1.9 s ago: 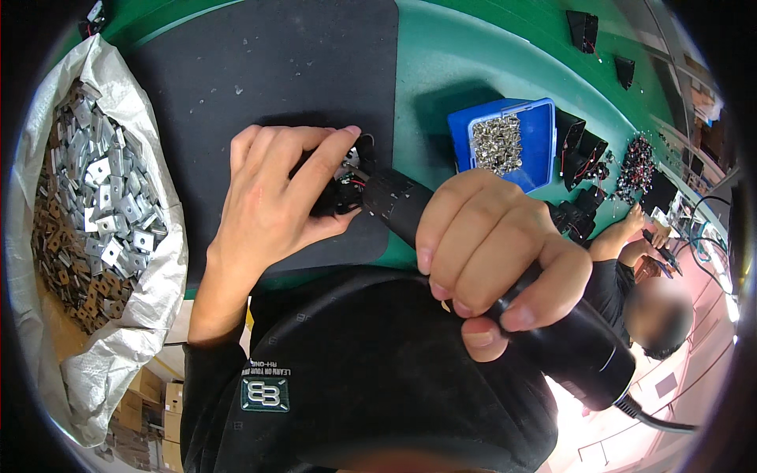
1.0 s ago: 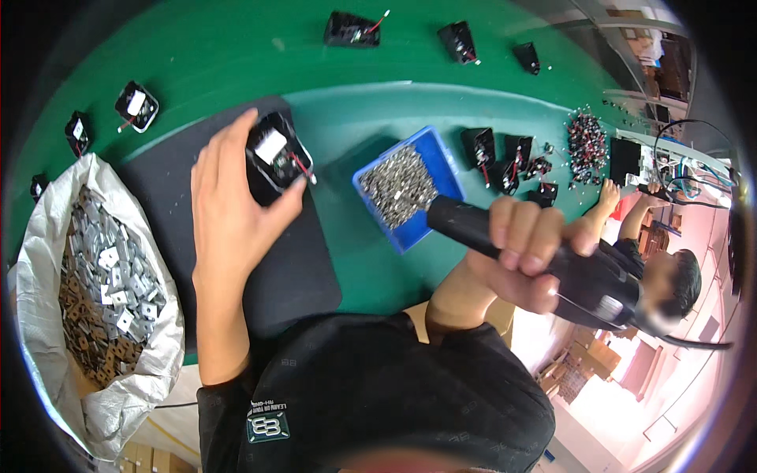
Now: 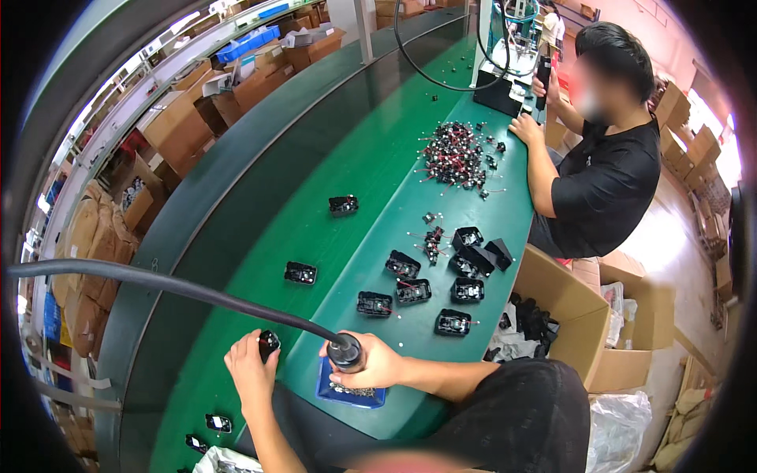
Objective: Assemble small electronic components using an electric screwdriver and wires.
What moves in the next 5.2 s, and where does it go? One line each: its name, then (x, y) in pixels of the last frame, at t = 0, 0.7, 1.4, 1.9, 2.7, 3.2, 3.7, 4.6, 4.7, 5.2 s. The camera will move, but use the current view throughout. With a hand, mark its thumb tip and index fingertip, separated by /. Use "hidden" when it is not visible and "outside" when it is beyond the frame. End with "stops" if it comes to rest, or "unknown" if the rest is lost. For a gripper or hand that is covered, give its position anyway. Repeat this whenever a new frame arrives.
black electric screwdriver: (345, 352) (361, 329) (359, 326) (353, 331) (380, 356) (367, 349) (381, 367) (378, 362) (380, 363) (387, 386)
black plastic housing with wires: (269, 344) (288, 442) (288, 442) (288, 442) (288, 442) (288, 442) (288, 442) (302, 443) stops
small square metal plate: hidden hidden hidden hidden hidden outside (290, 444) (302, 442) stops
left hand: (275, 359)/(258, 338) outside/(221, 461) unknown
right hand: (333, 381)/(322, 356) (341, 351)/(335, 323) (332, 343)/(337, 321) (334, 357)/(333, 334) (361, 366)/(355, 340) (360, 355)/(349, 323) (389, 374)/(373, 331) (376, 363)/(365, 325) (381, 365)/(370, 325) (412, 390)/(390, 344)

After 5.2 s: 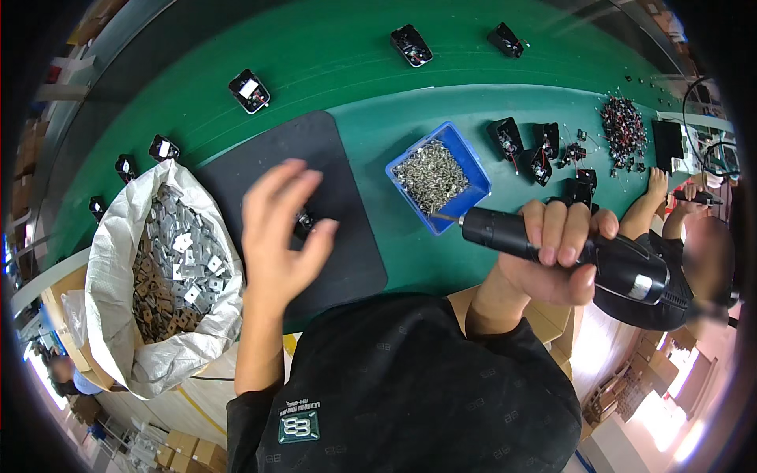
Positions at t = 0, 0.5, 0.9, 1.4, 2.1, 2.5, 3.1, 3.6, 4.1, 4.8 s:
black electric screwdriver: (556, 248) (533, 300) (490, 323) (432, 414) (369, 395) (363, 301) (379, 256) (347, 247) (367, 241) (385, 238)
black plastic housing with wires: (303, 222) (303, 222) (303, 222) (303, 222) (303, 222) (303, 222) (303, 222) (306, 225) (313, 238) (313, 233)
small square metal plate: (298, 211) (297, 212) (297, 212) (297, 212) (297, 212) (297, 212) (297, 212) (308, 221) (313, 231) (318, 226)
left hand: (327, 226)/(317, 180) (401, 284)/(395, 265) (372, 294)/(362, 275) (339, 329)/(325, 323) (298, 319)/(282, 318) (299, 286)/(284, 279) (326, 261)/(261, 208) (329, 244)/(293, 196) (331, 258)/(301, 206) (330, 258)/(317, 225)
right hand: (591, 282)/(615, 226) (561, 345)/(588, 288) (525, 371)/(555, 311) (457, 451)/(485, 425) (404, 435)/(422, 409) (411, 342)/(411, 263) (399, 287)/(413, 214) (341, 268)/(365, 217) (373, 278)/(407, 215) (408, 269)/(426, 205)

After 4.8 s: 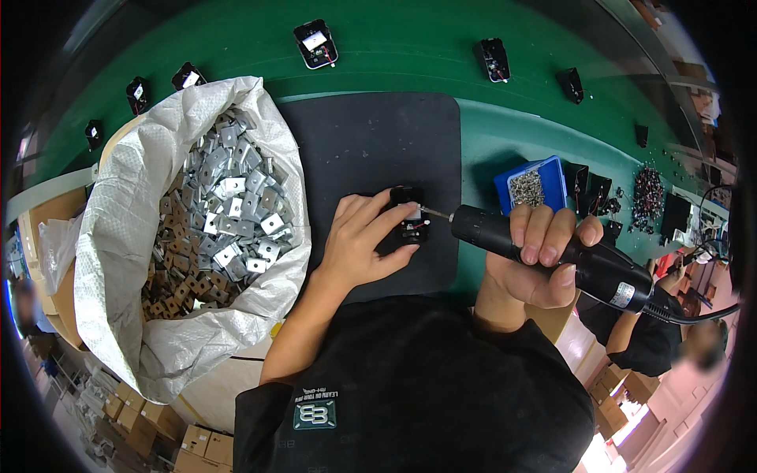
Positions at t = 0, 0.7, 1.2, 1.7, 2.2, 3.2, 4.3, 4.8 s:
black electric screwdriver: (548, 251) (529, 248) (518, 251) (500, 266) (525, 264) (615, 238) (604, 243) (606, 254)
black plastic housing with wires: (406, 218) (407, 217) (408, 216) (411, 215) (402, 212) (355, 35) stops
black plastic housing with wires: (493, 59) (493, 59) (493, 59) (493, 59) (493, 59) (451, 52) (410, 196) (410, 196)
small square metal plate: (413, 212) (410, 207) (410, 207) (409, 207) (417, 211) hidden (427, 40) (427, 40)
left hand: (407, 246)/(412, 210) (405, 240)/(404, 185) (406, 241)/(406, 186) (404, 244)/(408, 189) (404, 236)/(408, 186) (450, 78)/(450, 21) (269, 230)/(259, 221) (372, 213)/(361, 204)
right hand: (568, 281)/(590, 236) (521, 269)/(550, 230) (496, 268)/(531, 235) (462, 281)/(498, 265) (488, 276)/(529, 250) (609, 231)/(627, 212) (612, 246)/(626, 218) (609, 256)/(629, 227)

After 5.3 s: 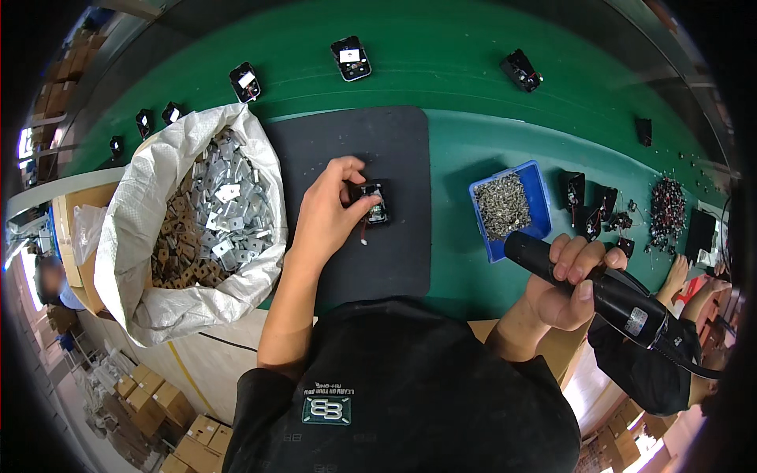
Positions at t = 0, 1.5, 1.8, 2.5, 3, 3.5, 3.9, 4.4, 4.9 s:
black electric screwdriver: (587, 284) (530, 299) (509, 279) (443, 234) (439, 237) (432, 245) (434, 244) (430, 258) (588, 264)
black plastic housing with wires: (373, 203) (373, 203) (373, 203) (382, 218) (381, 218) (381, 218) (382, 218) (381, 216) (404, 98)
small square metal plate: (368, 196) (372, 199) (372, 199) (383, 210) (383, 209) (383, 209) (383, 210) (384, 208) (403, 93)
left hand: (373, 201)/(362, 188) (414, 276)/(403, 261) (388, 264)/(374, 208) (390, 244)/(380, 188) (391, 243)/(381, 188) (389, 243)/(382, 189) (388, 243)/(382, 189) (389, 241)/(383, 188) (415, 126)/(388, 72)
right hand: (582, 289)/(613, 255) (551, 342)/(586, 290) (511, 314)/(546, 259) (426, 242)/(472, 205) (422, 249)/(465, 211) (410, 263)/(448, 228) (407, 258)/(439, 236) (399, 257)/(423, 233) (567, 250)/(607, 219)

